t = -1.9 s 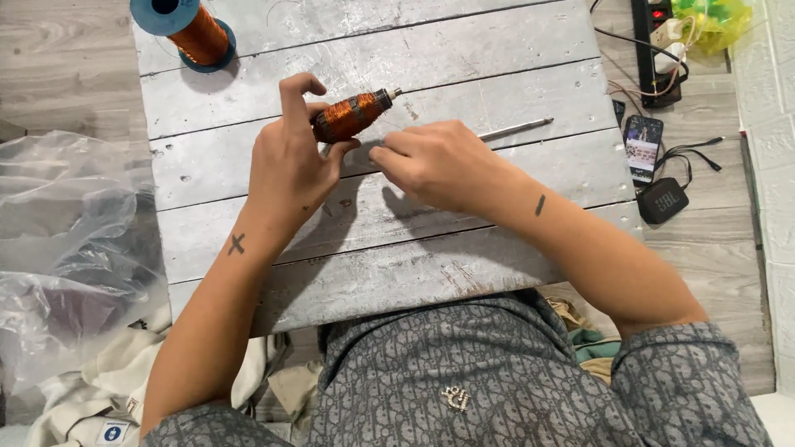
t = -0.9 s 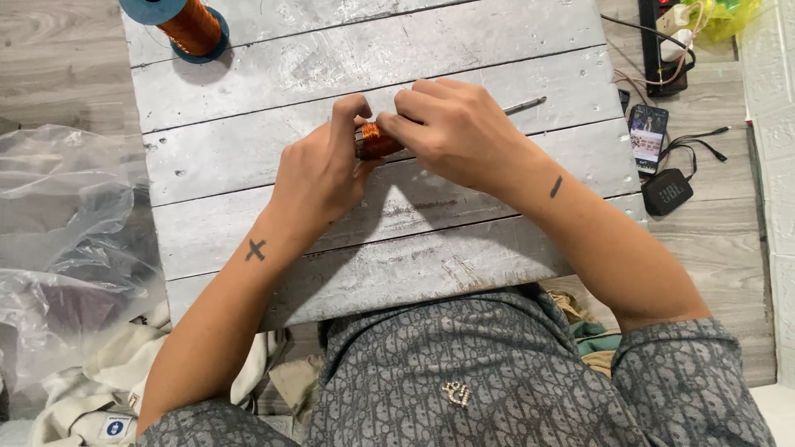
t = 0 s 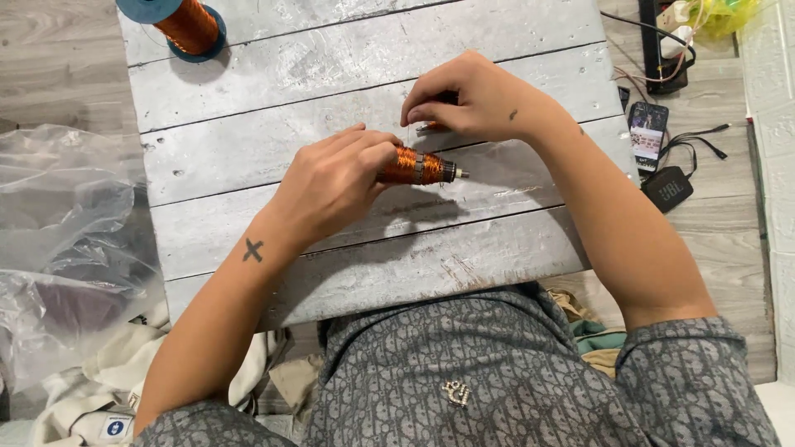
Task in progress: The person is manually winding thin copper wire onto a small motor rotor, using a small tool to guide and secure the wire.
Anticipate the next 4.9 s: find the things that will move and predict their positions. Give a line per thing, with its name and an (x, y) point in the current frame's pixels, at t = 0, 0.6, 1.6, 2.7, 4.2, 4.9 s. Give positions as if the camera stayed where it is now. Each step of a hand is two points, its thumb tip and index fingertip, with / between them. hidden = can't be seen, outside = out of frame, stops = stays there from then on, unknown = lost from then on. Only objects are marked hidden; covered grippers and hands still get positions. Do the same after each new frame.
copper-wound motor rotor: (409, 168) (324, 91) (390, 140) (385, 105) outside (47, 13)
thin metal rod tool wrapped with copper wire: (436, 125) (436, 125) (436, 125) (436, 125) (432, 2) outside
left hand: (397, 172)/(393, 148) (335, 119)/(277, 66) (382, 142)/(377, 106) (370, 130)/(382, 79) outside (89, 38)/outside
right hand: (420, 118)/(409, 122) (385, 159)/(382, 167) (410, 103)/(415, 122) outside (426, 28)/(434, 19) (551, 14)/outside

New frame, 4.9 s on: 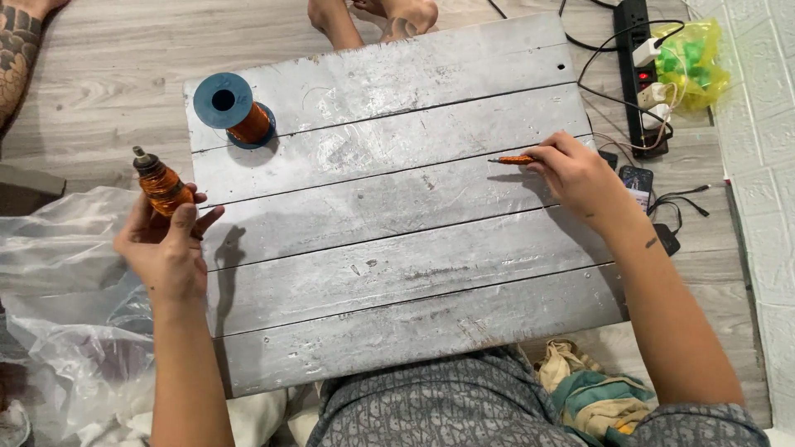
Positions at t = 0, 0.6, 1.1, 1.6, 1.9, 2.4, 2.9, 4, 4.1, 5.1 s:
copper-wound motor rotor: (165, 190) (110, 236) (157, 212) (373, 187) (382, 179) (411, 212) (420, 220) (393, 195) (383, 188) (352, 166)
thin metal rod tool wrapped with copper wire: (542, 159) (571, 154) (536, 155) (525, 175) stops
left hand: (192, 204)/(170, 176) (131, 238)/(114, 224) (187, 229)/(158, 190) (382, 215)/(370, 167) (390, 201)/(379, 158) (398, 213)/(396, 202) (411, 227)/(404, 207) (386, 206)/(372, 181) (386, 200)/(364, 170) (356, 186)/(341, 146)
right hand: (533, 165)/(529, 155) (569, 154)/(561, 137) (537, 153)/(538, 147) (423, 219)/(397, 190) (420, 224)/(401, 228) (462, 222)/(452, 237) (445, 213)/(415, 203) (427, 220)/(426, 229) (425, 199)/(412, 217) (411, 240)/(424, 246)

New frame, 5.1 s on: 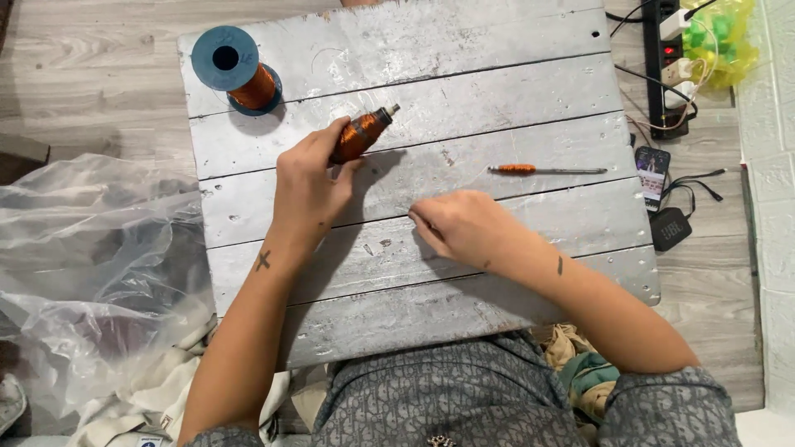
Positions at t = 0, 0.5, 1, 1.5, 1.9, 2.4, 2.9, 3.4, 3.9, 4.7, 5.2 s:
copper-wound motor rotor: (358, 137) (425, 194) (355, 140) (393, 164) (429, 194) (429, 194) (427, 196) (370, 145) (416, 186) (428, 196) (418, 180)
left hand: (362, 158)/(347, 115) (404, 186)/(422, 170) (368, 154)/(322, 111) (382, 162)/(386, 141) (415, 190)/(428, 184) (415, 192)/(424, 191) (420, 197)/(400, 189) (371, 156)/(349, 126) (402, 182)/(410, 166) (409, 193)/(422, 185) (408, 188)/(389, 176)
right hand: (418, 217)/(431, 224) (443, 136)/(435, 143) (411, 208)/(401, 207) (428, 210)/(402, 213) (460, 143)/(446, 156) (467, 128)/(455, 144) (447, 147)/(423, 151) (410, 209)/(400, 201) (450, 162)/(420, 165) (433, 156)/(425, 163) (435, 177)/(412, 174)

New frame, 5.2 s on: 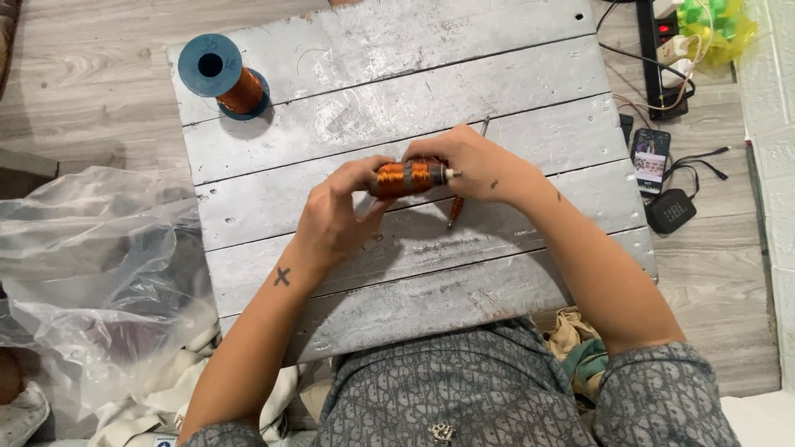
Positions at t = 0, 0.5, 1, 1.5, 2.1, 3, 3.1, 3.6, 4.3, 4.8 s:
copper-wound motor rotor: (405, 178) (361, 148) (399, 181) (420, 205) (360, 153) (220, 93) (190, 97) (61, 132) (59, 132) (237, 115)
thin metal rod tool wrapped with copper wire: (467, 175) (467, 175) (467, 175) (467, 175) (467, 175) (475, 129) (485, 120) (564, 91) (586, 85) (542, 104)
left hand: (397, 186)/(375, 174) (365, 164)/(337, 127) (384, 176)/(394, 160) (403, 192)/(420, 179) (365, 155)/(348, 126) (252, 101)/(212, 82) (219, 100)/(182, 84) (92, 122)/(64, 125) (88, 122)/(64, 130) (267, 135)/(228, 106)
right hand: (426, 174)/(403, 172) (401, 205)/(404, 203) (427, 168)/(425, 182) (433, 139)/(422, 151) (434, 146)/(431, 150) (457, 131)/(449, 124) (469, 122)/(460, 115) (559, 97)/(545, 86) (585, 87)/(581, 70) (538, 91)/(548, 80)

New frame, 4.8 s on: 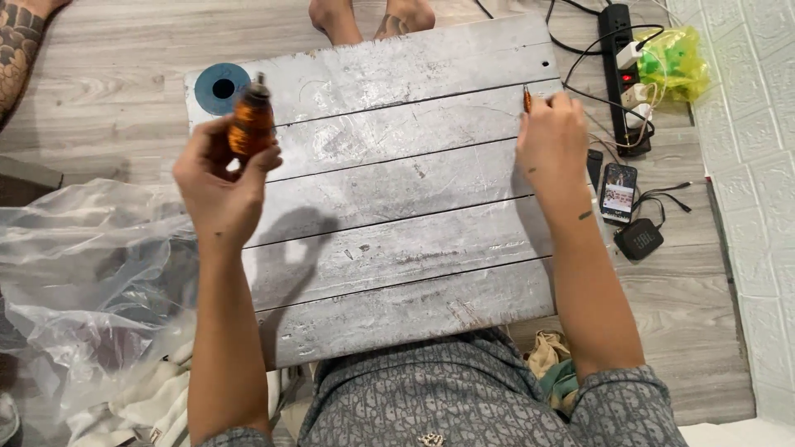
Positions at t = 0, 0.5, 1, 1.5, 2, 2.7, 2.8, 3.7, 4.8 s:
copper-wound motor rotor: (251, 125) (355, 149) (354, 163) (398, 198) (405, 205) (417, 224) (410, 213) (390, 187) (410, 218)
left hand: (278, 145)/(243, 116) (366, 172)/(351, 134) (355, 185)/(343, 135) (382, 196)/(386, 180) (398, 204)/(395, 175) (412, 214)/(415, 196) (400, 209)/(400, 187) (383, 197)/(375, 160) (401, 201)/(413, 189)
right hand: (526, 117)/(535, 107) (394, 183)/(390, 206) (417, 230)/(414, 232) (458, 203)/(435, 208) (415, 181)/(405, 180) (439, 145)/(427, 155) (428, 172)/(413, 173) (416, 191)/(413, 182) (427, 149)/(428, 161)

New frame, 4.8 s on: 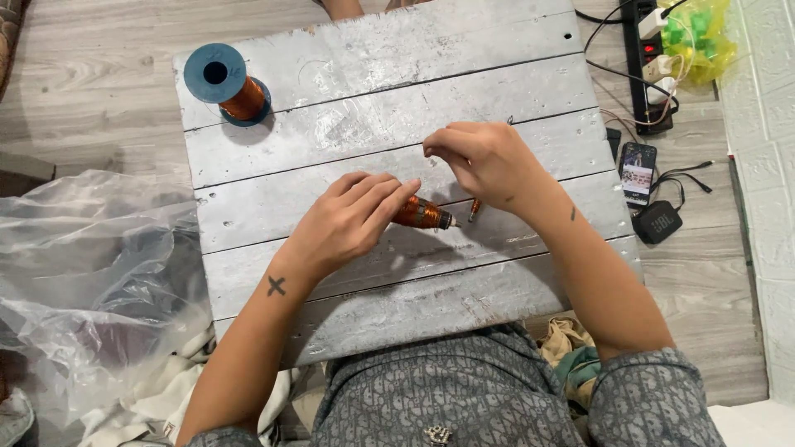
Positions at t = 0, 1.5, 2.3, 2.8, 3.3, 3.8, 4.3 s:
copper-wound motor rotor: (412, 212) (202, 101) (141, 96) (292, 129) (368, 157) (353, 148) (349, 148)
thin metal rod tool wrapped with copper wire: (479, 196) (541, 98) (537, 86) (509, 108) (521, 110) stops
left hand: (402, 195)/(414, 182) (235, 103)/(202, 77) (178, 97)/(149, 78) (315, 149)/(285, 103) (385, 177)/(367, 134) (366, 167)/(345, 126) (350, 169)/(337, 129)
right hand: (429, 139)/(430, 152) (529, 105)/(532, 103) (531, 84)/(538, 84) (524, 107)/(522, 99) (402, 179)/(397, 198) (392, 192)/(389, 198) (382, 222)/(379, 219)

